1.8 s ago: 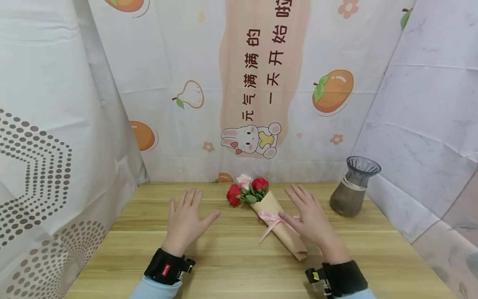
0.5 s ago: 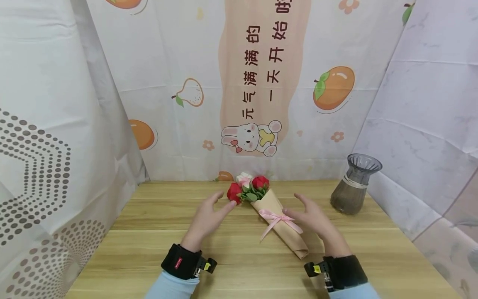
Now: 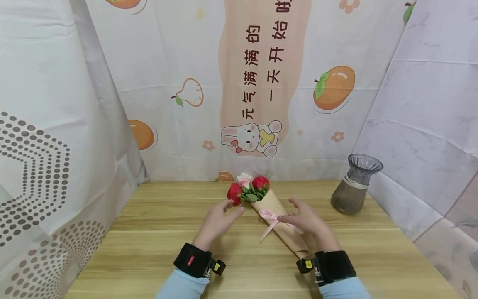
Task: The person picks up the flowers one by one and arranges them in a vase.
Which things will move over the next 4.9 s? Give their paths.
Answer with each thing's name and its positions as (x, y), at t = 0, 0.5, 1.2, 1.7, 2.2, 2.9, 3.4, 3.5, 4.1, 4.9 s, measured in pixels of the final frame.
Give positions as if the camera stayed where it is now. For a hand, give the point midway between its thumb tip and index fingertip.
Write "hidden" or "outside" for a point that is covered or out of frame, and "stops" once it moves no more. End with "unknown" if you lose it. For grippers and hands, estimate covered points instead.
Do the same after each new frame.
rose bouquet wrapped in brown paper: (269, 209) (269, 209) (269, 210) (264, 212) (255, 216) (244, 223) (237, 226) stops
pink ribbon: (277, 218) (277, 218) (276, 219) (269, 223) (258, 227) (242, 234) (234, 237) stops
left hand: (243, 205) (248, 210) (247, 212) (242, 214) (235, 217) (228, 223) (220, 226) (220, 226) (215, 220) (225, 244)
right hand: (288, 210) (287, 216) (285, 218) (279, 221) (269, 225) (252, 233) (246, 238) (245, 237) (262, 214) (263, 243)

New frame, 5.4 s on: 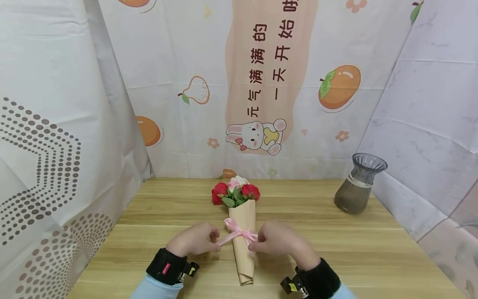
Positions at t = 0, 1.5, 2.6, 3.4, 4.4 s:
left hand: (223, 248) (220, 236) (226, 223) (218, 226) (214, 228)
right hand: (263, 251) (263, 241) (259, 229) (265, 227) (271, 226)

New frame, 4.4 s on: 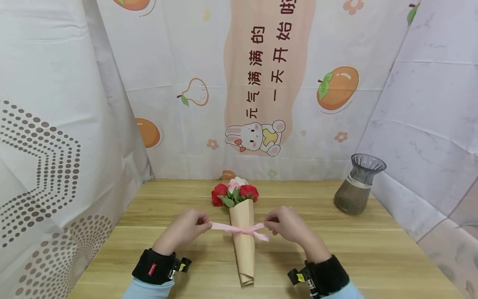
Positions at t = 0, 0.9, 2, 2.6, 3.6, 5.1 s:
left hand: (213, 229) (208, 227) (202, 223) (199, 221) (191, 217) (177, 213)
right hand: (270, 227) (275, 224) (282, 220) (286, 219) (292, 215) (300, 214)

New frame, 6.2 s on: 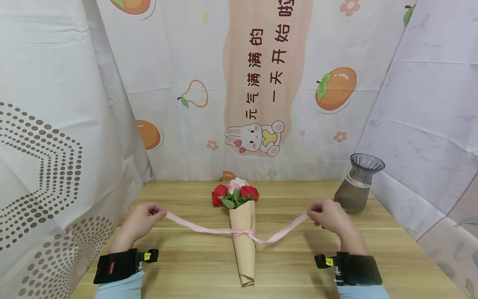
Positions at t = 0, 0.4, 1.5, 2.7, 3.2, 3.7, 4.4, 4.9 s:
left hand: (167, 216) (168, 222) (184, 204) (226, 228) (239, 239) (242, 241) (245, 243) (238, 239)
right hand: (314, 217) (315, 224) (308, 200) (271, 231) (262, 237) (256, 238) (254, 240) (262, 238)

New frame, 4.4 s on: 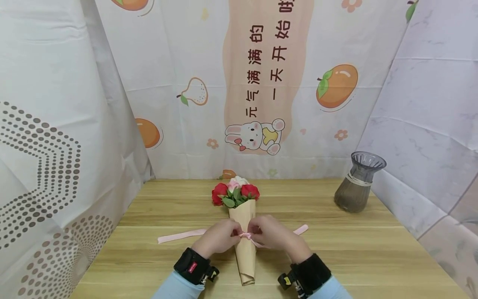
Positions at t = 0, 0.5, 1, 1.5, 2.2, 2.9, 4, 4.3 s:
left hand: (245, 241) (238, 238) (241, 240) (243, 239) (240, 234) (237, 223) (219, 221) (211, 214)
right hand: (254, 239) (262, 237) (260, 242) (260, 243) (260, 239) (265, 230) (273, 217) (277, 213)

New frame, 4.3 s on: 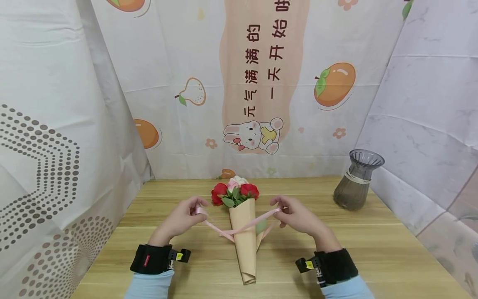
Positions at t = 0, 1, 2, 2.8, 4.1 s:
pink ribbon: (243, 230) (242, 241) stops
left hand: (210, 214) (175, 193) (157, 205) (155, 211) (194, 192)
right hand: (276, 211) (299, 195) (330, 198) (343, 213) (308, 181)

